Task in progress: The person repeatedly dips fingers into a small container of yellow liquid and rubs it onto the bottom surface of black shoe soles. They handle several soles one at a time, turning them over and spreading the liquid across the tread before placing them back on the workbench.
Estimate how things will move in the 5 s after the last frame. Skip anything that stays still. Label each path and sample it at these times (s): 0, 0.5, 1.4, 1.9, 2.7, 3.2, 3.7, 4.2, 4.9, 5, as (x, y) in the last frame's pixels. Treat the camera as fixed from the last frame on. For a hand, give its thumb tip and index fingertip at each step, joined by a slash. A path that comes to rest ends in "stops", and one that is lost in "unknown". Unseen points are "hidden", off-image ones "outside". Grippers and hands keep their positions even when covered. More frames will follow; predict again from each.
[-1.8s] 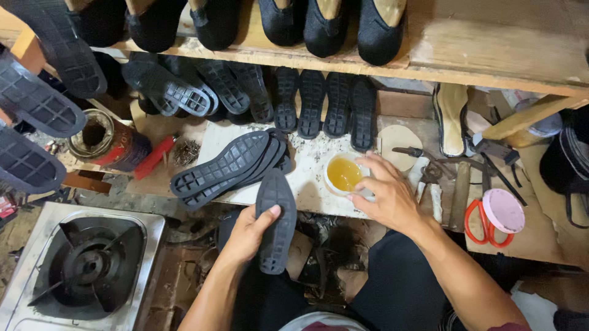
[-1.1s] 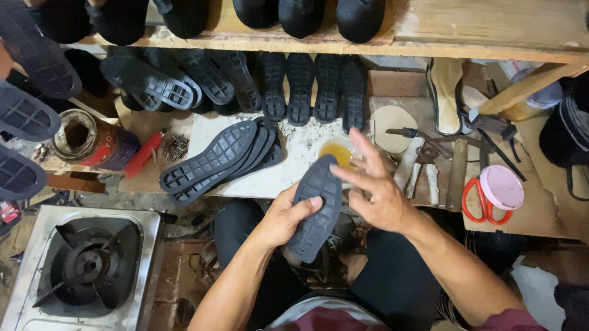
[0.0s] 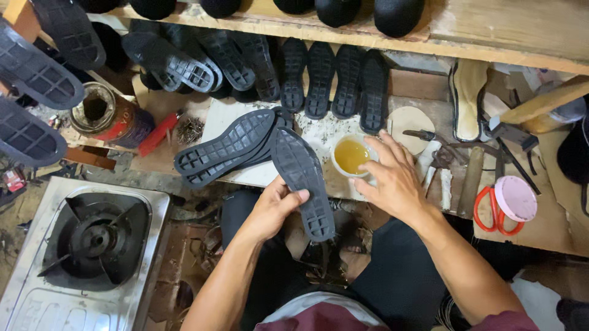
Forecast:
black rubber shoe sole: (305, 184) (318, 183) (296, 167) (293, 156) (334, 220) (309, 210) (318, 213) (309, 200) (322, 199) (325, 199)
left hand: (306, 195)/(310, 177) (316, 213)/(325, 176) (302, 197)/(302, 151) (305, 184)/(298, 144) (305, 235)/(323, 203) (307, 217)/(309, 189) (314, 221)/(322, 188) (307, 204)/(310, 182) (315, 229)/(325, 184) (317, 230)/(330, 185)
right hand: (355, 181)/(364, 168) (350, 201)/(338, 177) (359, 188)/(364, 173) (344, 207)/(328, 197) (352, 191)/(350, 150) (346, 185)/(357, 162) (348, 187)/(337, 171) (350, 180)/(351, 155) (354, 201)/(343, 170) (351, 208)/(333, 180)

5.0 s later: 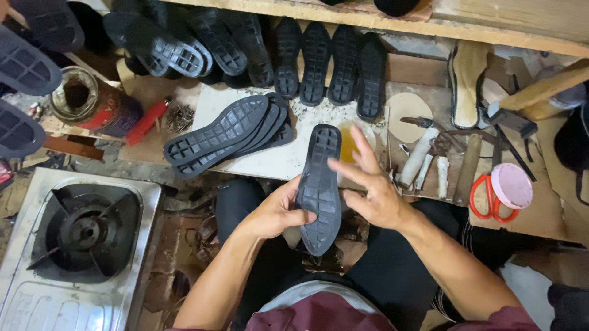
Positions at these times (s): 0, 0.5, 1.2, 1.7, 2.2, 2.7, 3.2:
black rubber shoe sole: (320, 188) (298, 162) (303, 167) (307, 224) (290, 187) (284, 191) (310, 199)
left hand: (312, 219)/(325, 174) (301, 198)/(303, 153) (303, 199)/(306, 154) (280, 246)/(312, 220) (196, 188)/(253, 198) (240, 195)/(286, 155) (263, 197)/(317, 171)
right hand: (346, 197)/(329, 169) (340, 209)/(327, 215) (347, 207)/(337, 187) (354, 226)/(324, 175) (332, 230)/(335, 160) (337, 170)/(348, 134) (350, 190)/(337, 166)

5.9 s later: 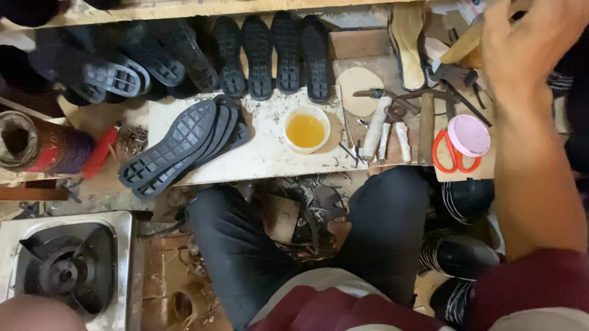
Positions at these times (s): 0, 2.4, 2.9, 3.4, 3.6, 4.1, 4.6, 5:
black rubber shoe sole: (169, 144) (169, 144) (169, 144) (169, 144) (169, 144) (183, 136) (253, 197) (269, 191)

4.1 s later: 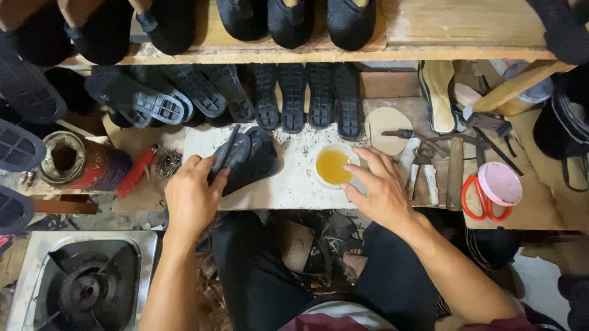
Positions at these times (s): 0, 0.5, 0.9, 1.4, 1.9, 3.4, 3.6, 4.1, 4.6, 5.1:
black rubber shoe sole: (217, 164) (276, 227) (293, 221) (309, 225) (297, 203) (301, 196) (290, 184) (284, 176) (279, 179) (311, 223)
left hand: (227, 175)/(214, 161) (275, 216)/(282, 212) (293, 215)/(300, 201) (308, 218)/(315, 198) (294, 193)/(297, 180) (309, 222)/(311, 185) (304, 216)/(304, 177) (304, 195)/(295, 162) (305, 216)/(300, 179) (313, 230)/(317, 207)
right hand: (346, 187)/(348, 167) (332, 197)/(337, 166) (346, 191)/(352, 177) (345, 208)/(324, 204) (330, 226)/(321, 204) (338, 206)/(319, 202) (331, 212)/(320, 214) (333, 206)/(322, 204) (338, 200)/(339, 156) (330, 185)/(325, 157)

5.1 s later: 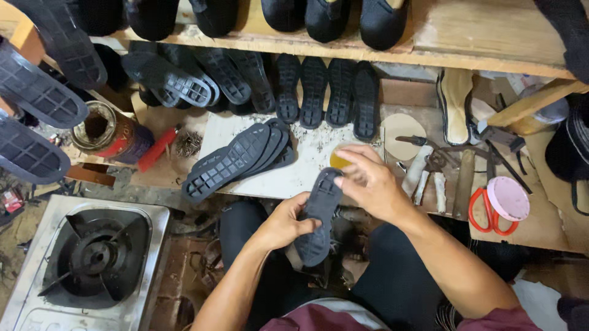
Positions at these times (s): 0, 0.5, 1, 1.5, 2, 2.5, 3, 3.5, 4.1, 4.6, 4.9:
black rubber shoe sole: (318, 217) (307, 209) (320, 219) (312, 201) (304, 200) (310, 202) (308, 182) (295, 169) (314, 201) (294, 228) (293, 225)
left hand: (318, 225)/(325, 203) (306, 211)/(309, 191) (320, 217)/(326, 193) (311, 205)/(312, 184) (306, 221)/(310, 190) (309, 226)/(318, 192) (307, 211)/(311, 173) (305, 192)/(299, 162) (302, 226)/(312, 205) (250, 214)/(305, 190) (247, 215)/(302, 187)
right hand: (341, 182)/(338, 155) (345, 183)/(356, 174) (353, 190)/(334, 179) (358, 192)/(347, 188) (353, 187)/(354, 181) (346, 213)/(332, 209) (348, 198)/(332, 200) (345, 206)/(325, 206) (356, 199)/(354, 152) (338, 182)/(345, 153) (355, 178)/(359, 178)

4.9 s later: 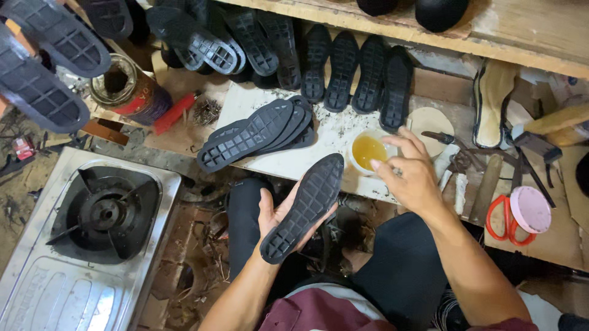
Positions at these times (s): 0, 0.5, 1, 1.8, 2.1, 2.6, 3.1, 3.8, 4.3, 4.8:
black rubber shoe sole: (304, 208) (317, 204) (305, 195) (328, 171) (330, 174) (466, 135) (539, 109) outside outside outside
left hand: (259, 192)/(316, 172) (269, 183)/(331, 166) (271, 170)/(311, 161) (264, 174)/(322, 148) (275, 178)/(319, 155) (303, 197)/(323, 172) (296, 204)/(317, 184) (295, 207)/(315, 191) (273, 167)/(269, 145) (262, 141)/(250, 108)
right hand: (373, 169)/(376, 170) (342, 213)/(334, 196) (365, 177)/(370, 169) (327, 226)/(320, 204) (354, 199)/(362, 163) (481, 168)/(531, 114) unknown

